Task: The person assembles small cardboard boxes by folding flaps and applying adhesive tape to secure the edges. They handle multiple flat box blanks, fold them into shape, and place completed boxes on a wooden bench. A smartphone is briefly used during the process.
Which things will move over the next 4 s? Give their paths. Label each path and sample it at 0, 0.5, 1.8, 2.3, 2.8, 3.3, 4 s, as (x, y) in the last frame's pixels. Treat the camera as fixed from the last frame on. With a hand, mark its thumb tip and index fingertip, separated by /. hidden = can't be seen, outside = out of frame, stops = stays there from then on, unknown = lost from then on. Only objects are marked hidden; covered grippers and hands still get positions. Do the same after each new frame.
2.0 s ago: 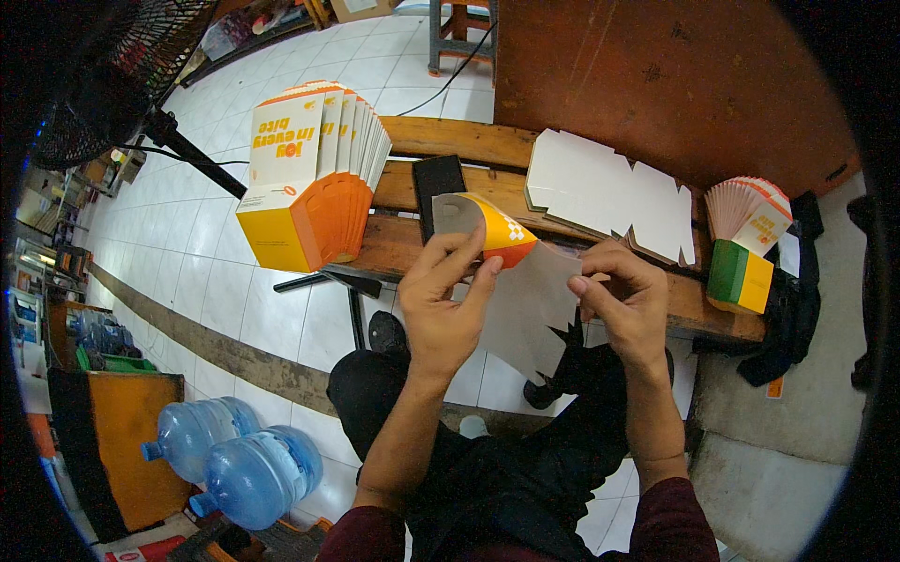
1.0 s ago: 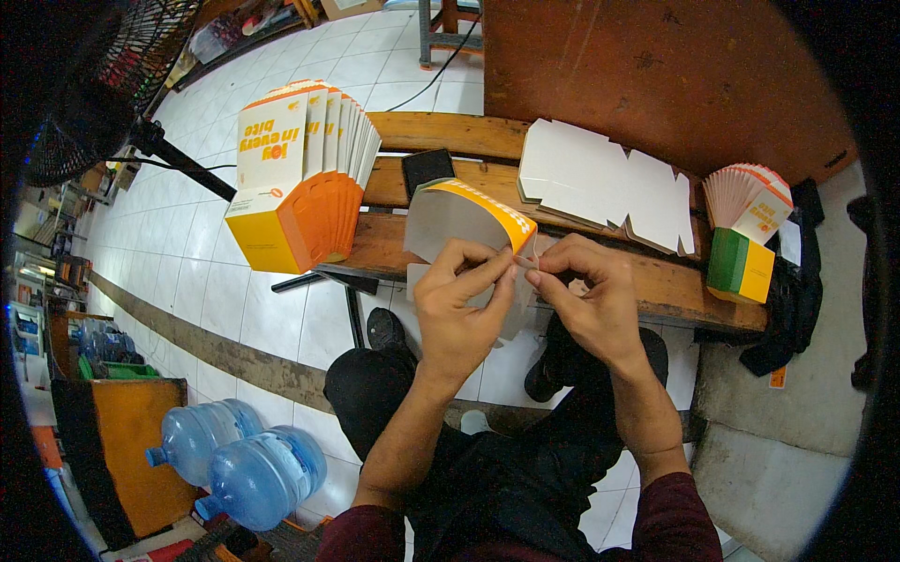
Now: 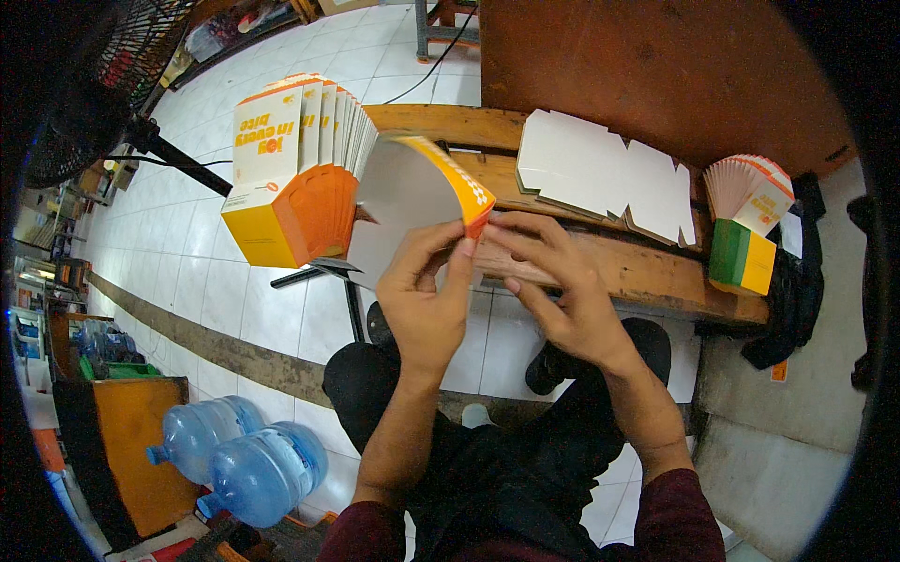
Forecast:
orange, green and white cardboard food box: (419, 204) (535, 299) (514, 232) (509, 240) (486, 268) (474, 273) (462, 289)
left hand: (463, 244)/(458, 218) (492, 286)/(520, 231) (532, 312)/(529, 239) (509, 282)/(512, 274) (486, 299)/(485, 291) (494, 317)/(503, 303) (483, 341)/(484, 333)
right hand: (507, 289)/(494, 231) (521, 275)/(546, 179) (630, 214)/(622, 183) (599, 223)/(604, 193) (542, 321)/(527, 318) (529, 340)/(522, 337) (506, 355)/(499, 358)

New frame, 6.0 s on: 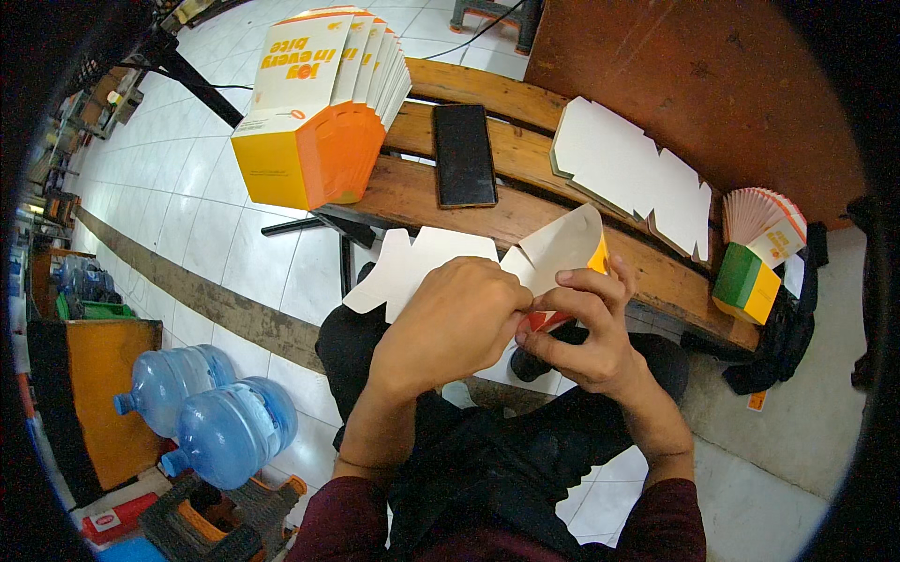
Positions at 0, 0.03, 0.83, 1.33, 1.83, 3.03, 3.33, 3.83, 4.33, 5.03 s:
orange, green and white cardboard food box: (506, 260) (506, 260) (503, 250) (498, 243) (524, 250) (442, 217) (500, 201) (447, 222) (472, 197) (418, 221)
left hand: (514, 321)/(520, 308) (515, 322)/(520, 309) (513, 316)/(520, 304) (517, 315)/(523, 302) (546, 313)/(553, 297) (506, 226)/(500, 203) (502, 219)/(492, 189) (499, 248)/(492, 220) (538, 238)/(512, 206) (498, 232)/(481, 207)
right hand: (531, 342)/(531, 343) (531, 343)/(531, 344) (531, 337)/(529, 342) (537, 321)/(535, 315) (601, 216)/(606, 188) (579, 235)/(585, 215) (584, 231)/(587, 203) (589, 222)/(594, 224) (570, 238)/(577, 237) (534, 257)/(533, 196)

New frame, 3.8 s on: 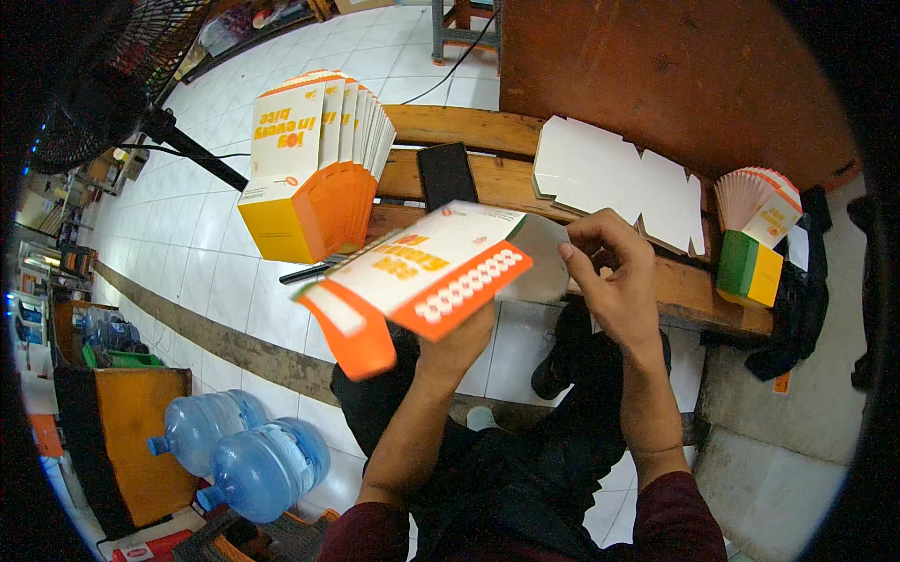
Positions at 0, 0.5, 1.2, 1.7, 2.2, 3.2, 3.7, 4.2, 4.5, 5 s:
orange, green and white cardboard food box: (436, 267) (454, 242) (409, 270) (556, 242) (562, 309) (532, 289) (533, 296) (521, 271) (508, 263) (505, 268)
left hand: (489, 284)/(479, 259) (522, 270)/(495, 244) (487, 269)/(469, 248) (543, 286)/(530, 264) (468, 244)/(493, 271) (514, 262)/(504, 249) (529, 271)/(527, 247) (526, 275)/(523, 245) (523, 277)/(520, 249) (513, 267)/(512, 246)
right hand: (567, 247)/(573, 248) (548, 266)/(556, 264) (518, 289)/(505, 235) (584, 260)/(608, 228) (557, 270)/(553, 255) (564, 253)/(567, 245) (549, 268)/(553, 268) (537, 271)/(541, 266) (535, 274)/(537, 265) (542, 279)/(542, 261)

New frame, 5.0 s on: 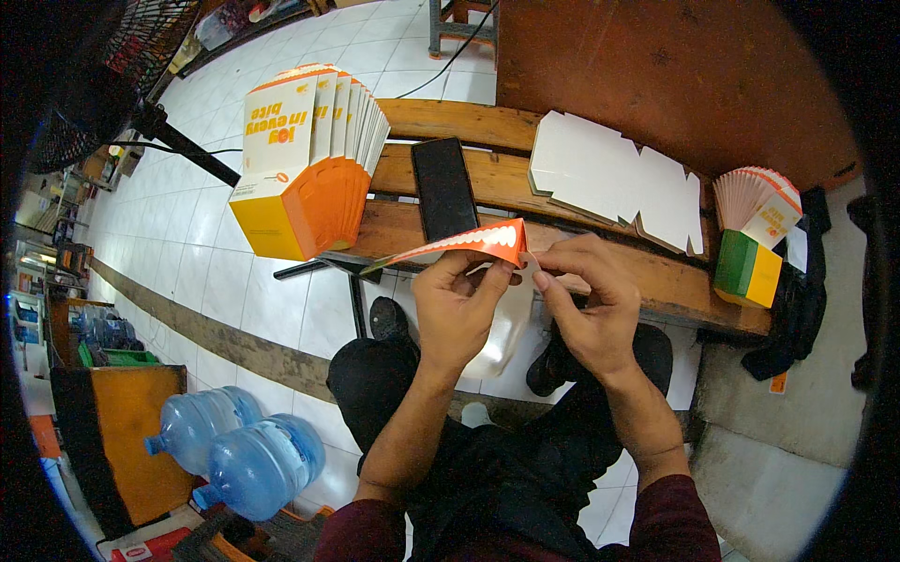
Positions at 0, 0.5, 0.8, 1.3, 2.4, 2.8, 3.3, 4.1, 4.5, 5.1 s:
orange, green and white cardboard food box: (499, 267) (481, 247) (508, 263) (518, 286) (512, 334) (524, 322) (561, 215) (567, 247) (570, 251) (557, 236)
left hand: (508, 266)/(507, 244) (505, 268)/(505, 237) (495, 267)/(496, 243) (438, 284)/(431, 235) (483, 270)/(467, 280) (495, 276)/(491, 261) (528, 289)/(519, 278) (523, 314)/(539, 284) (517, 315)/(538, 289) (515, 305)/(537, 289)
right hand: (538, 278)/(538, 260) (520, 285)/(514, 261) (508, 281)/(527, 220) (566, 238)/(557, 219) (524, 314)/(523, 296) (550, 283)/(556, 266) (569, 277)/(591, 261) (549, 317)/(552, 319) (546, 316)/(549, 317) (549, 310)/(558, 300)

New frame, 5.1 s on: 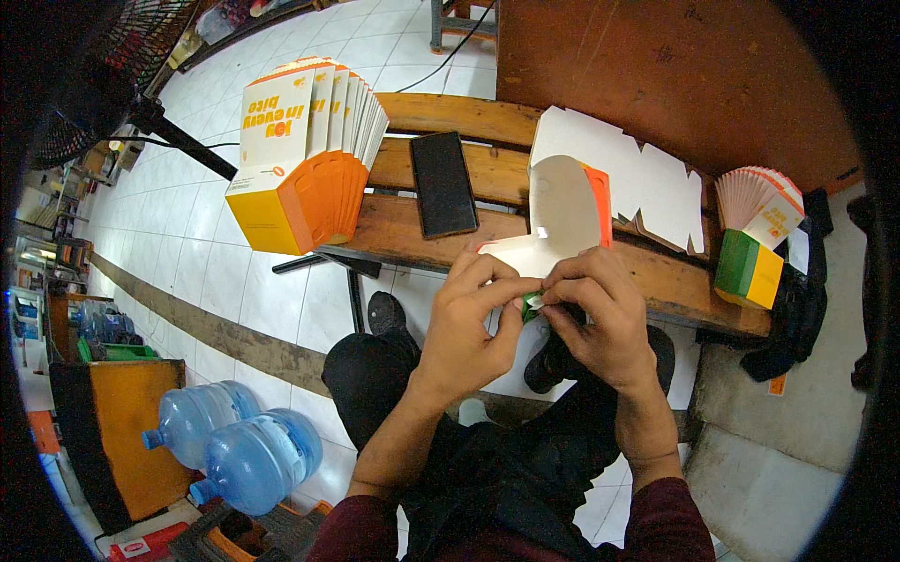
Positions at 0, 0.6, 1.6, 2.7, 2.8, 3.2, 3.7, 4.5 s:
orange, green and white cardboard food box: (555, 232) (537, 226) (550, 230) (513, 364) (512, 365) (534, 294) (502, 276) (742, 240)
left hand: (512, 301)/(535, 286) (511, 306)/(535, 280) (517, 311)/(545, 290) (495, 263)/(499, 282) (484, 255)/(492, 271) (489, 247)/(503, 268) (439, 244)/(456, 230) (531, 294)/(534, 262)
right hand: (546, 307)/(556, 297) (542, 314)/(555, 301) (544, 317)/(557, 305) (554, 270)/(552, 289) (548, 273)/(544, 291) (584, 262)/(569, 268) (556, 331)/(516, 268) (739, 251)/(759, 232)

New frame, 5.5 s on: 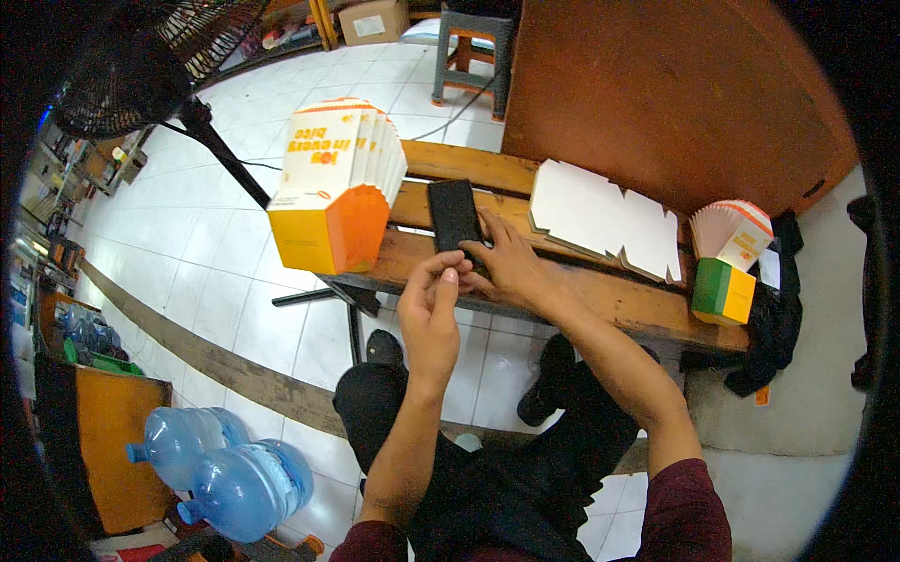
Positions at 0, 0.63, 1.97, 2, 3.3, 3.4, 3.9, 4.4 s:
black smartphone: (456, 218) (461, 212) (598, 190) (596, 192) (580, 191) stops
left hand: (449, 270)/(459, 257) (442, 266)/(445, 252) (524, 225)/(543, 218) (523, 226)/(543, 219) (523, 229)/(544, 221) stops
right hand: (469, 267)/(471, 230) (452, 257)/(489, 222) (572, 301)/(570, 238) (571, 301)/(568, 237) (562, 298)/(562, 229) stops

